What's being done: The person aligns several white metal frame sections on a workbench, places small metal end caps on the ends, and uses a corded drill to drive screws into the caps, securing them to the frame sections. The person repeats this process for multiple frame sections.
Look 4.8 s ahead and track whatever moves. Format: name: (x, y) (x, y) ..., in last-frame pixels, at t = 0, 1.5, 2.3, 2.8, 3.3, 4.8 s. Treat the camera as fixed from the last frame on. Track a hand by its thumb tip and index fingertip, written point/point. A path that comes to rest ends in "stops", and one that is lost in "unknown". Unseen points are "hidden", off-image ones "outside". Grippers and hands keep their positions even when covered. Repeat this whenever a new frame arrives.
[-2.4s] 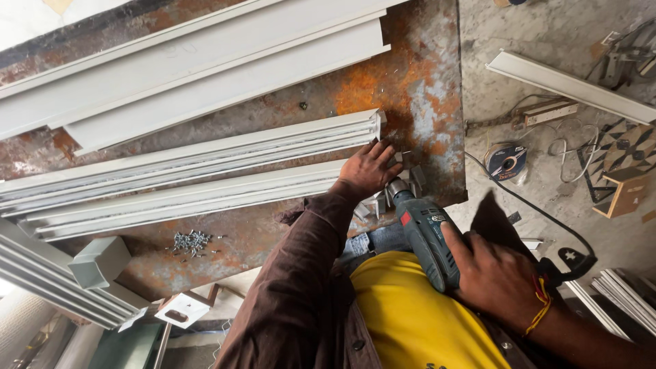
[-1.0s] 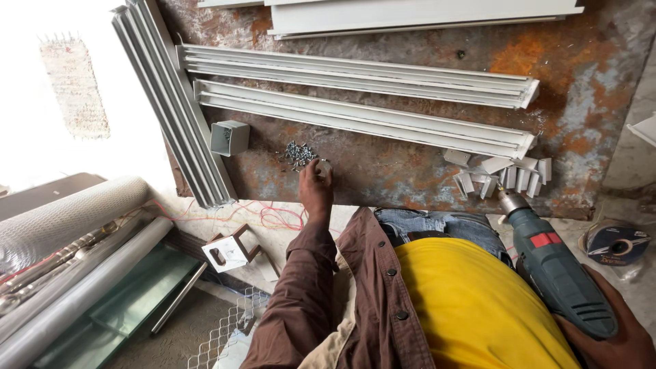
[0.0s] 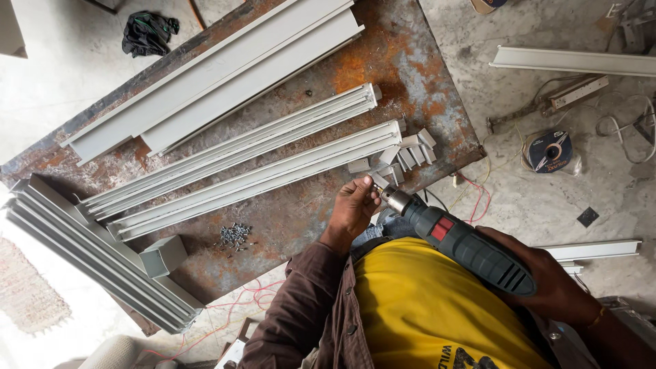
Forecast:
corded electric drill: (461, 244) (451, 178) (430, 155) (416, 151) (413, 141) (409, 103)
left hand: (367, 181)/(371, 184) (374, 164)/(368, 129) (380, 164)/(373, 131) (374, 152)/(375, 130) (372, 150)/(373, 131) (324, 186)/(301, 166)
right hand: (496, 300)/(483, 229) (471, 228)/(480, 173) (449, 204)/(462, 152) (447, 211)/(442, 143) (454, 188)/(442, 138) (427, 139)/(418, 95)

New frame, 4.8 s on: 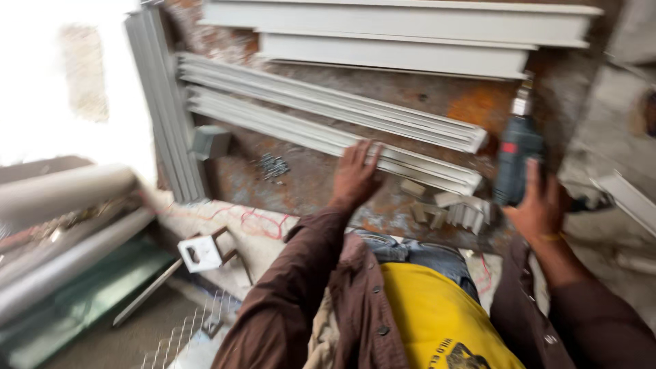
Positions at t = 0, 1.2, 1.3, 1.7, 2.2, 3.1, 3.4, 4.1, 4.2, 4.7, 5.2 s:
long grooved white frame section: (333, 141) (318, 170) (289, 179) (229, 166) (292, 178) (319, 188) (296, 177) (42, 237) (44, 216) (150, 145) (139, 127)
long grooved white frame section: (330, 101) (330, 101) (330, 101) (327, 100) (349, 157) (340, 168) (322, 158) (110, 184) (95, 176) (171, 140) (159, 125)
left hand: (383, 176)/(379, 145) (355, 191)/(359, 180) (343, 191)/(336, 170) (315, 183)/(315, 172) (322, 163)/(327, 154) (343, 172)/(367, 154) (323, 192)/(359, 148) (131, 200)/(95, 182) (120, 197)/(92, 179) (183, 167)/(190, 162) (168, 144)/(162, 144)
right hand: (502, 202)/(531, 158) (460, 243)/(459, 194) (447, 252)/(439, 203) (424, 148)/(429, 103) (429, 217)/(437, 193) (472, 267)/(451, 211) (458, 267)/(452, 184) (365, 254)/(371, 191) (392, 237)/(410, 184) (416, 231)/(442, 204) (408, 226)/(429, 204)

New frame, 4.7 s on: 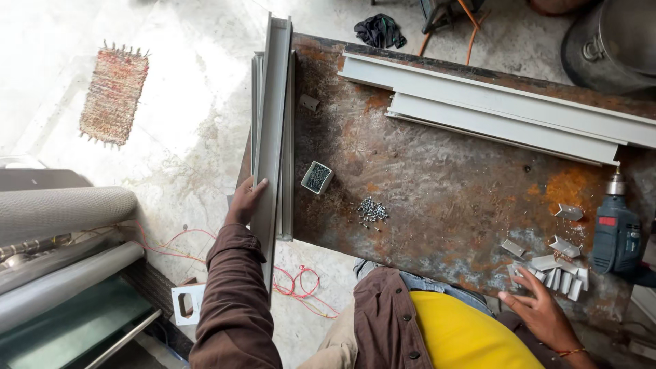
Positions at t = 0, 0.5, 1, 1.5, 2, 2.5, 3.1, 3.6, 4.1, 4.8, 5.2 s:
long grooved white frame section: (271, 154) (265, 133) (311, 107) stops
long grooved white frame section: (279, 154) (277, 136) (318, 108) stops
short white frame section: (502, 128) (502, 128) (502, 128) (502, 128) (502, 128) (502, 128) (507, 126) (615, 210) outside (486, 173) (492, 173)
short white frame section: hidden hidden hidden hidden hidden hidden hidden outside (565, 181) (511, 121) (511, 121)
small metal end cap: (310, 103) (310, 103) (381, 149) (456, 198) (537, 251) (530, 248) (521, 244) stops
left hand: (265, 182)/(268, 179) (258, 157)/(247, 156) (315, 97)/(327, 88) (396, 140)/(401, 132) (535, 233)/(536, 225) (542, 234)/(553, 219) (492, 137)/(497, 130) (546, 219)/(552, 201) (584, 166)/(621, 142) (472, 171)/(483, 171) (472, 178)/(491, 161)
right hand: (505, 292)/(522, 270) (490, 285)/(503, 268) (512, 347)/(529, 337) (494, 339)/(505, 329) (554, 257)/(565, 243) (519, 277)/(527, 257) (559, 259)/(568, 243) (587, 237)/(587, 218) (535, 181)/(524, 172) (525, 263)/(523, 254) (533, 236)/(556, 226)

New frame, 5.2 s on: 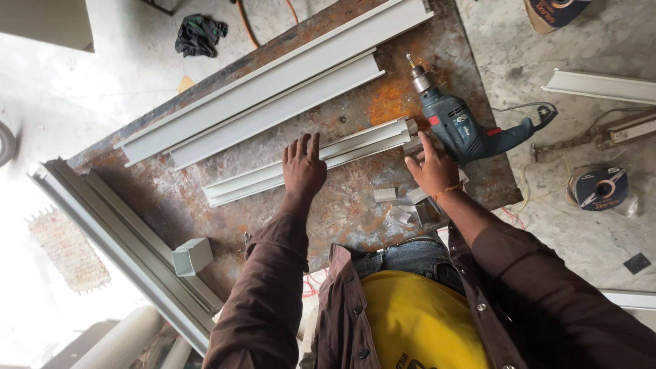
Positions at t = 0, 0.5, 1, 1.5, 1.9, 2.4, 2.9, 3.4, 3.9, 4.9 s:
short white frame section: (277, 111) (277, 111) (290, 124) (357, 201) (348, 177) (322, 185) (317, 187) stops
small metal end cap: (385, 194) (385, 194) (385, 194) (385, 194) (385, 194) (385, 194) (385, 194) (385, 194) (388, 201) (422, 160)
left hand: (316, 161)/(317, 133) (332, 172)/(327, 139) (292, 131)/(292, 112) (361, 210)/(359, 181) (355, 189)/(344, 159) (333, 193)/(330, 165) stops
right hand: (408, 161)/(421, 133) (417, 161)/(421, 143) (441, 187)/(449, 165) (441, 179)/(443, 176) (431, 161)/(430, 160) (427, 162)/(429, 162) (420, 149)/(426, 154) (405, 174)/(407, 173) (397, 197)/(398, 184) (426, 164)/(430, 165)

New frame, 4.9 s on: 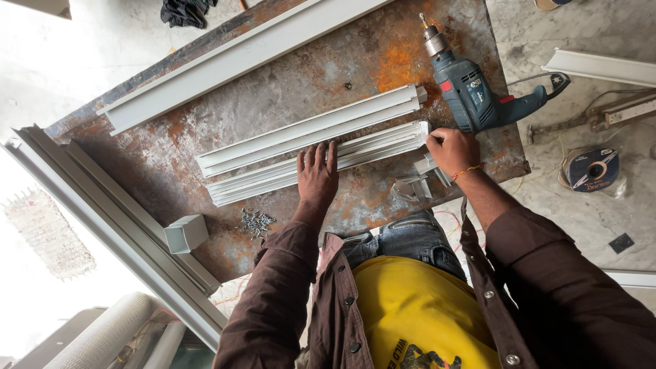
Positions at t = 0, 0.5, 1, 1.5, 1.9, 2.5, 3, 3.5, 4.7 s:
corded electric drill: (466, 94) (466, 94) (466, 94) (466, 94) (455, 79) (492, 101) (492, 298) (516, 309) (535, 239)
short white frame section: (318, 164) (319, 165) (323, 168) (308, 161) (308, 161) (308, 161) (308, 161) (308, 161) (307, 171)
left hand: (330, 165)/(331, 141) (332, 167)/(334, 143) (337, 166)/(337, 143) (268, 223)/(246, 220) (259, 230)/(253, 229) (233, 244)/(231, 238) (393, 194)/(400, 194) (410, 209)/(417, 212) (403, 172)/(405, 136)
right hand: (427, 137)/(431, 139) (433, 137)/(429, 127) (433, 143)/(427, 132) (460, 120)/(460, 106) (456, 94)/(487, 62) (478, 120)/(517, 88) (520, 323)/(503, 254) (564, 333)/(515, 277) (539, 279)/(551, 231)

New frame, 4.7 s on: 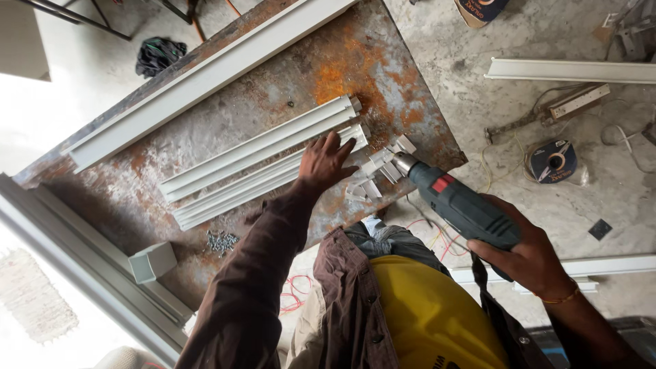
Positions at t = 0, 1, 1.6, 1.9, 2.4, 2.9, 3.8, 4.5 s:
corded electric drill: (459, 205) (348, 152) (354, 167) (355, 162) (350, 156) (335, 140) (444, 257) (465, 292)
short white frame section: (271, 178) (261, 192) (262, 182) (264, 181) (265, 178) (263, 184) (275, 182) (275, 182)
left hand: (359, 171)/(356, 138) (362, 178)/(374, 149) (362, 168)/(372, 149) (362, 165)/(370, 154) (364, 164)/(370, 156) (367, 168)/(370, 139) (361, 209)/(361, 203) (363, 201)/(367, 197)
right hand: (474, 246)/(481, 202) (388, 214)/(411, 177) (389, 241)/(402, 181) (399, 228)/(396, 175) (387, 229)/(388, 172) (397, 219)/(383, 157) (470, 289)/(478, 235) (486, 306)/(486, 247)

